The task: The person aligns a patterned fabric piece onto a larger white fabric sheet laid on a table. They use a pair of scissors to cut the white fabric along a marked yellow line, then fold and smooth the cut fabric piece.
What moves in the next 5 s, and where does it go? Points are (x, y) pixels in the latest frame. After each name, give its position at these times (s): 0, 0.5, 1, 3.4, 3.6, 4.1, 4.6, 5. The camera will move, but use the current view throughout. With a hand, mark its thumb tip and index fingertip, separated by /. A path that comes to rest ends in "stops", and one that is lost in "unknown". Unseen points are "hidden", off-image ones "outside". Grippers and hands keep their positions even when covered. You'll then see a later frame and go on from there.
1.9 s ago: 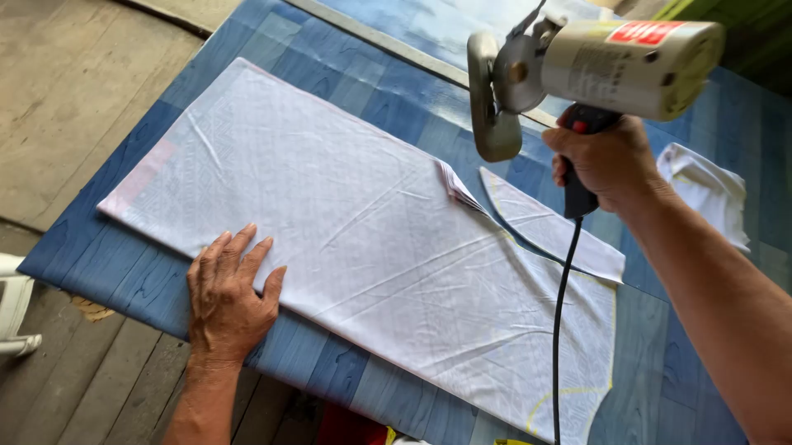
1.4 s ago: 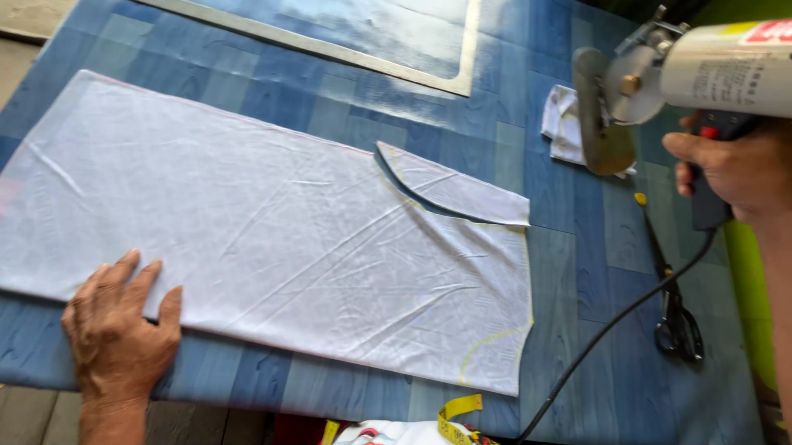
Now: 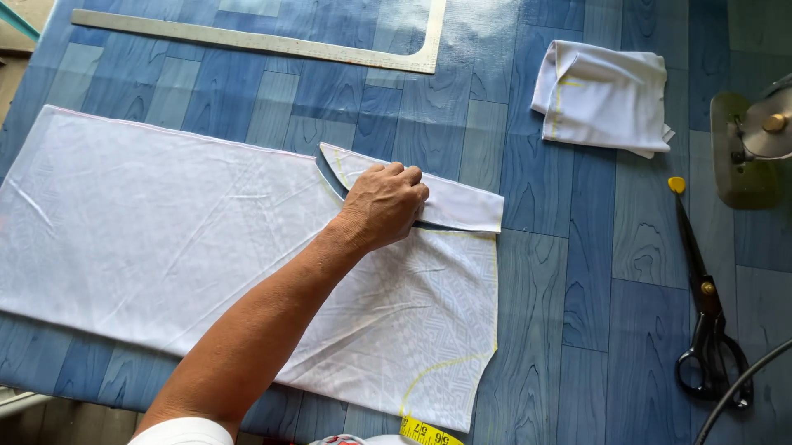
curved white fabric offcut: (427, 200) (424, 201) (429, 199) (233, 267) (272, 288) (256, 295) (276, 291) (271, 319)
bundle of white fabric scraps: (603, 96) (603, 96) (603, 96) (603, 96) (597, 88) (572, 93) (695, 254) outside
left hand: (417, 202)/(414, 202) (418, 196)/(416, 198) (426, 205)/(424, 211) (239, 289)/(248, 267) (257, 283)/(274, 275) (246, 288)/(266, 279) (288, 330)/(299, 316) (219, 385)/(236, 383)

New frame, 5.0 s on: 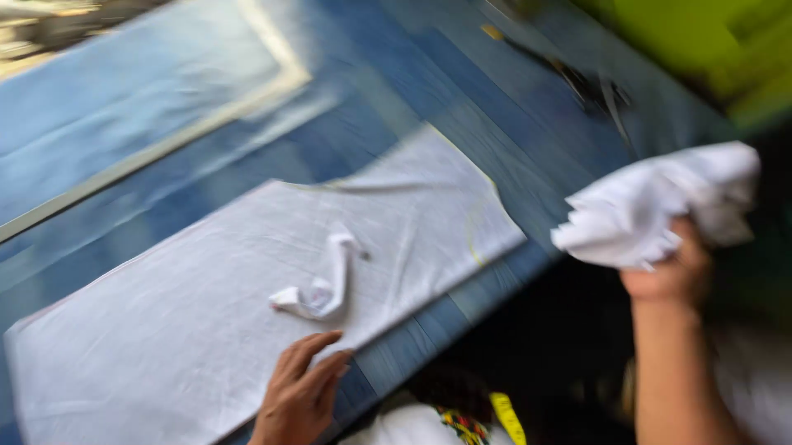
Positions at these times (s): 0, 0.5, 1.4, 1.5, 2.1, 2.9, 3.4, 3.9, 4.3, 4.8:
large white shirt panel with patterned inside: (260, 297) (260, 297) (260, 297) (260, 297) (260, 297) (260, 297) (260, 297) (260, 297) (301, 289) (304, 282)
curved white fabric offcut: (324, 287) (324, 287) (324, 287) (324, 287) (324, 287) (312, 286) (170, 160) (223, 177) stops
bundle of white fabric scraps: (656, 204) outside (620, 268) (620, 268) hidden hidden hidden hidden hidden hidden
left hand: (338, 366)/(348, 351) (354, 345)/(367, 342) (451, 285)/(457, 269) (452, 275)/(458, 259) (424, 176)/(423, 167) (292, 306)/(291, 302) (133, 166)/(109, 129) (413, 143)/(417, 146) (418, 147)/(420, 153) (419, 145)/(423, 147)
right hand: (668, 214)/(668, 191) outside (628, 255)/(629, 265) (646, 259)/(644, 265) (716, 283)/(679, 277) (544, 219)/(547, 227) (538, 223)/(543, 228) (537, 222)/(544, 226) (536, 224)/(545, 228) (526, 198)/(530, 203)

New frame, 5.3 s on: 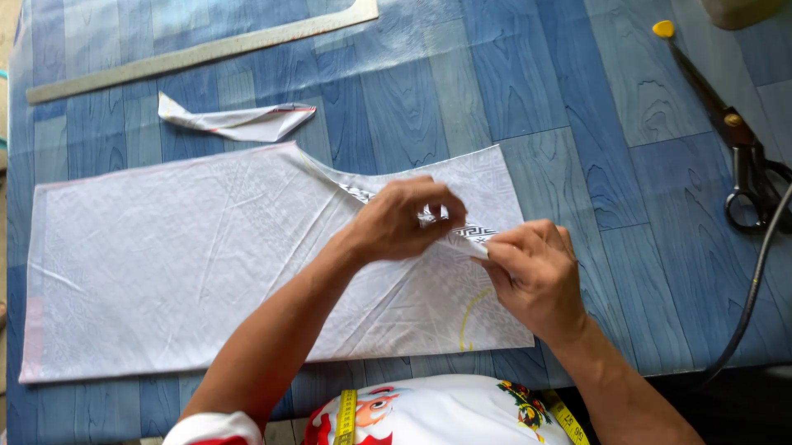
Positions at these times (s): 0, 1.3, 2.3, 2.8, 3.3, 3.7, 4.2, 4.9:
left hand: (458, 220)/(460, 219) (476, 168)/(467, 173) (439, 241)/(452, 239) (432, 255)/(445, 237) (432, 261)/(433, 256) (429, 260)/(445, 261) (438, 278)/(443, 283) (440, 282)/(445, 292)
right hand: (480, 254)/(484, 255) (473, 290)/(462, 288) (489, 275)/(477, 270) (483, 277)/(471, 273) (480, 280)/(469, 279) (472, 285)/(465, 285) (470, 288)/(467, 290) (467, 282)/(467, 288)

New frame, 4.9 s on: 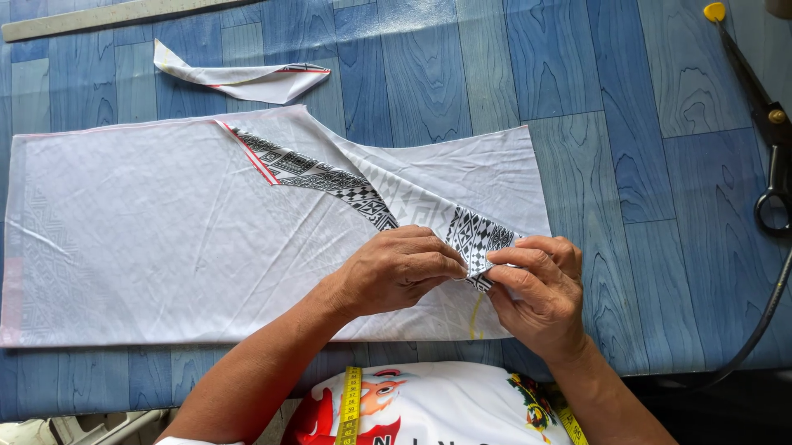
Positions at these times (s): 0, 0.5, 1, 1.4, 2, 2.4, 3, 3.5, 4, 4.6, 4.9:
large white shirt panel with patterned inside: (282, 235) (277, 235) (280, 234) (273, 238) (266, 250) (259, 263) (238, 273) (238, 273) (246, 271) stops
left hand: (460, 269)/(465, 279) (454, 275)/(463, 272) (405, 213)/(419, 190) (445, 221)/(464, 212) (525, 252)/(558, 253) (443, 343)/(461, 343) (434, 353)/(446, 346) (439, 350)/(444, 345) (432, 348)/(440, 349) (425, 337)/(435, 342) (430, 331)/(429, 340)
right hand: (485, 270)/(485, 277) (483, 310)/(478, 313) (465, 393)/(448, 386) (463, 396)/(449, 389) (453, 429)/(440, 425) (489, 369)/(475, 364) (457, 368)/(458, 356) (463, 349)/(466, 349) (439, 355)/(448, 357) (443, 358)/(442, 354) (444, 360)/(442, 360)

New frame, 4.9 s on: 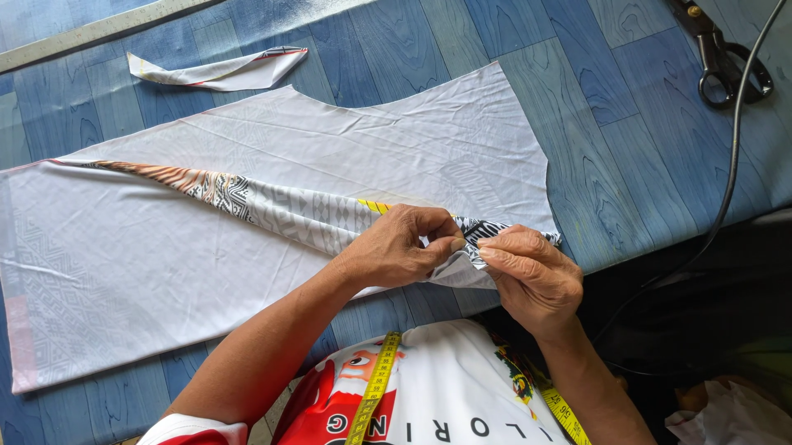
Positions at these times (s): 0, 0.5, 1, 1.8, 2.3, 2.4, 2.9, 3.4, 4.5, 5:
large white shirt panel with patterned inside: (278, 226) (277, 226) (281, 229) (311, 222) (310, 220) (317, 208) (312, 214) (322, 211) (316, 215) (323, 212)
left hand: (458, 242)/(458, 252) (455, 245)/(451, 256) (452, 170)/(471, 175) (460, 52)/(481, 68) (491, 92)/(500, 82) (461, 114)/(475, 78) (397, 104)/(407, 103) (427, 106)/(429, 109) (560, 229)/(540, 221) (539, 195)/(532, 198)
right hand: (479, 256)/(477, 255) (475, 261)/(471, 266) (480, 311)/(467, 321) (484, 337)/(468, 342) (476, 334)/(462, 338) (472, 333)/(463, 334) (459, 332)/(455, 334) (474, 341)/(469, 344) (473, 349)/(457, 347) (473, 348)/(460, 348)

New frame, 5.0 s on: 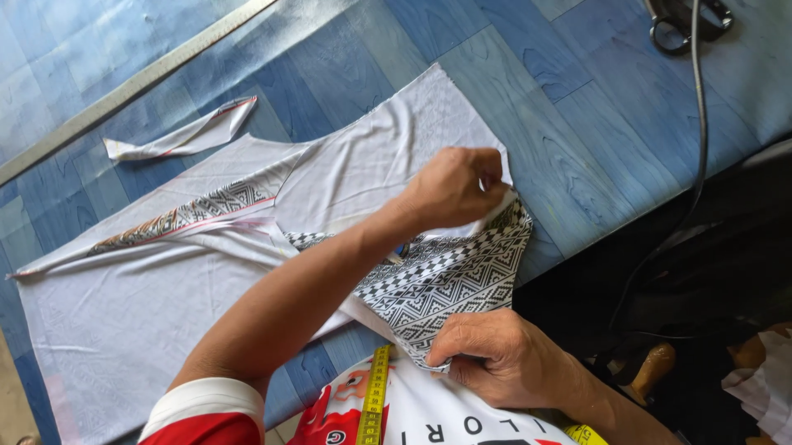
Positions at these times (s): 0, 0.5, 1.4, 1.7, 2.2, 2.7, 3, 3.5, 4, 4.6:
large white shirt panel with patterned inside: (285, 253) (266, 263) (204, 272) (213, 272) (265, 251) (312, 230) (308, 229) (313, 218) stops
left hand: (502, 187)/(496, 192) (427, 163)/(432, 156) (388, 350)/(393, 322) (358, 378)/(373, 382) (396, 103)/(374, 116) (419, 100)/(419, 92) (412, 100)/(411, 95) (423, 96)/(424, 90) (420, 95)/(426, 88) (415, 92)/(424, 95)
right hand: (450, 359)/(432, 363) (444, 374)/(433, 378) (405, 354)/(404, 333) (421, 275)/(401, 261) (484, 256)/(515, 255) (509, 229)/(520, 197) (509, 225)/(518, 196) (517, 224)/(520, 202) (514, 232)/(512, 217) (513, 236)/(512, 217)

